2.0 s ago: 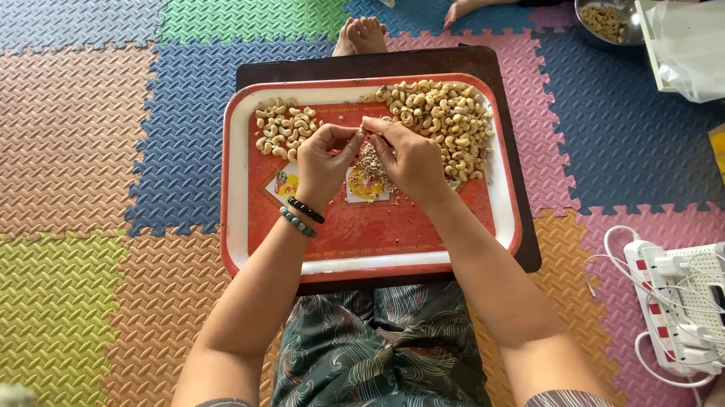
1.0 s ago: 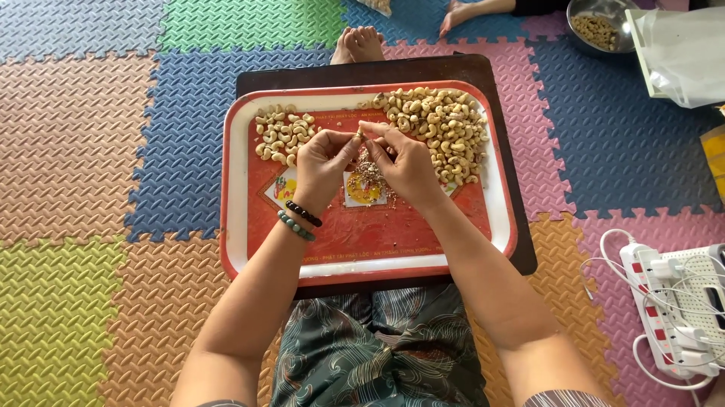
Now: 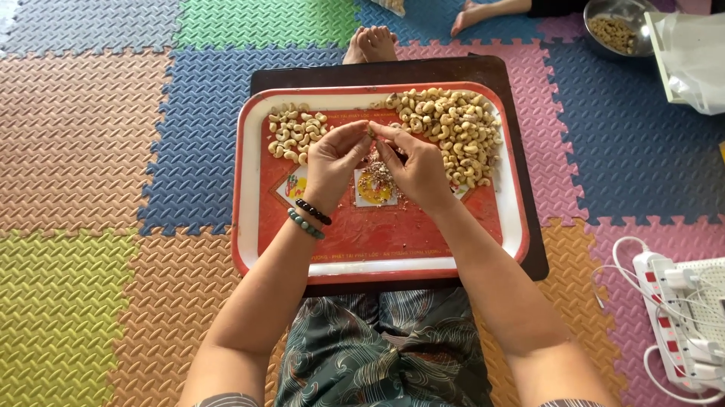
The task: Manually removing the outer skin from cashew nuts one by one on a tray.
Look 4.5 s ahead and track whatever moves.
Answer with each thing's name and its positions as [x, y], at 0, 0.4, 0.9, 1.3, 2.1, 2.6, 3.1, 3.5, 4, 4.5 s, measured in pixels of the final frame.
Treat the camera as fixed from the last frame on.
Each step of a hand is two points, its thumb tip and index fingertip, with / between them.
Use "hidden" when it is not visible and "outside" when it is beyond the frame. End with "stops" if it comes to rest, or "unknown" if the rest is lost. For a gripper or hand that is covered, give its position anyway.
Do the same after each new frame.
cashew nut: hidden hidden hidden hidden hidden [379, 138] [370, 135] stops
small dark-handled peeling knife: [395, 151] [398, 147] [396, 146] [429, 152] [483, 162] [404, 142] [401, 151] stops
left hand: [369, 141]/[363, 122] [370, 142]/[363, 122] [368, 141]/[362, 125] [369, 143]/[364, 128] [352, 135]/[354, 116] [370, 142]/[369, 126] stops
right hand: [376, 144]/[368, 127] [378, 138]/[367, 124] [380, 139]/[370, 126] [382, 141]/[372, 133] [416, 132]/[410, 96] [374, 154]/[384, 108] [378, 144]/[369, 126] [381, 142]/[373, 122] [381, 146]/[373, 124] [380, 146]/[372, 129]

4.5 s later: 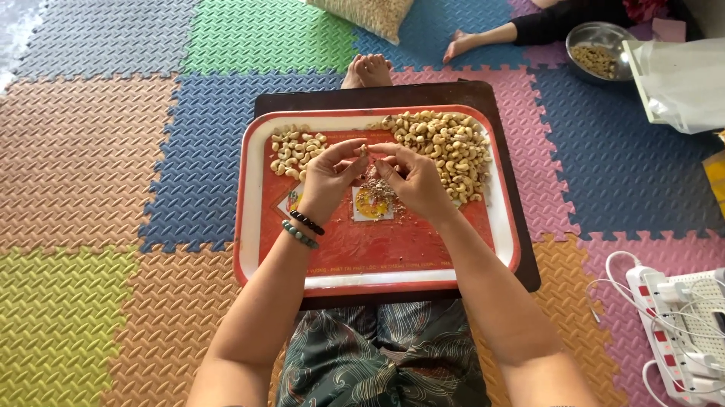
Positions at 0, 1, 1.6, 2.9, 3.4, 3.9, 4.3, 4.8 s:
left hand: [366, 160]/[361, 140] [369, 164]/[366, 150] [361, 157]/[368, 155] [360, 157]/[366, 151] [357, 152]/[365, 147] stops

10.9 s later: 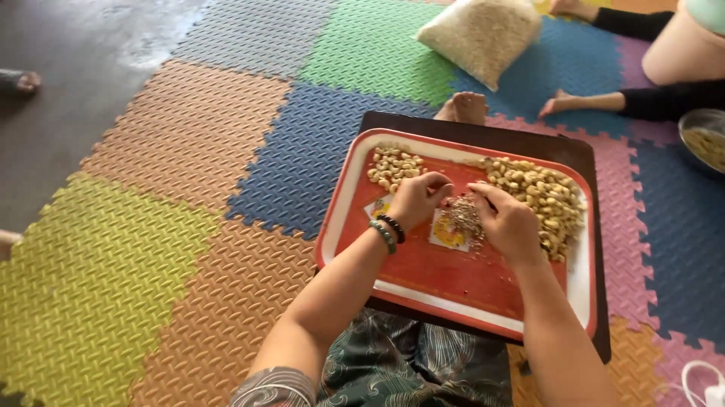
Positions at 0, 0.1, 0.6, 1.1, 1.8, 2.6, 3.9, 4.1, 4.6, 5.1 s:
cashew nut: [446, 188] [446, 185] [449, 184] [458, 185] stops
right hand: [473, 199]/[470, 187] [477, 202]/[473, 190] [476, 197]/[472, 182] [468, 199]/[465, 184] [464, 195]/[462, 188] [472, 193]/[466, 182] [467, 191]/[465, 174] [468, 190]/[465, 175] [471, 190]/[467, 177] [474, 186]/[470, 179]

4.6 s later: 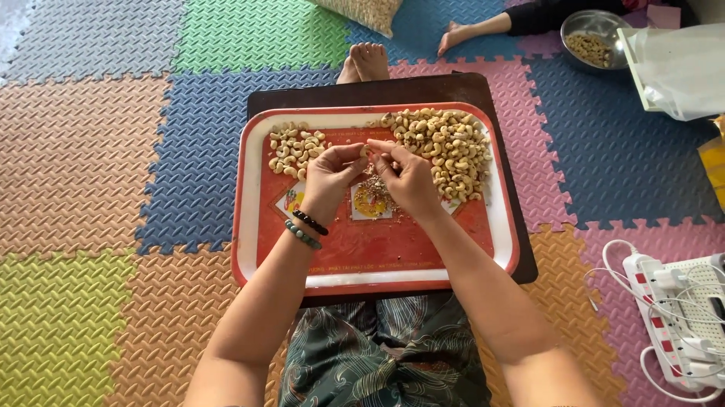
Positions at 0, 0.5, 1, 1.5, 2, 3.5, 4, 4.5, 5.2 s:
small dark-handled peeling knife: [393, 165] [397, 162] [392, 167] [408, 155] hidden [393, 170] stops
left hand: [365, 160]/[360, 146] [367, 162]/[361, 150] [364, 159]/[360, 153] [364, 158]/[361, 150] [337, 147]/[339, 138] [361, 158]/[359, 139] [362, 160]/[361, 144] stops
right hand: [373, 156]/[366, 143] [376, 151]/[370, 144] [373, 160]/[367, 146] [390, 144]/[382, 139] [391, 153]/[390, 115] [370, 165]/[364, 147] [369, 165]/[363, 144] [375, 160]/[368, 149] [374, 159]/[366, 144]

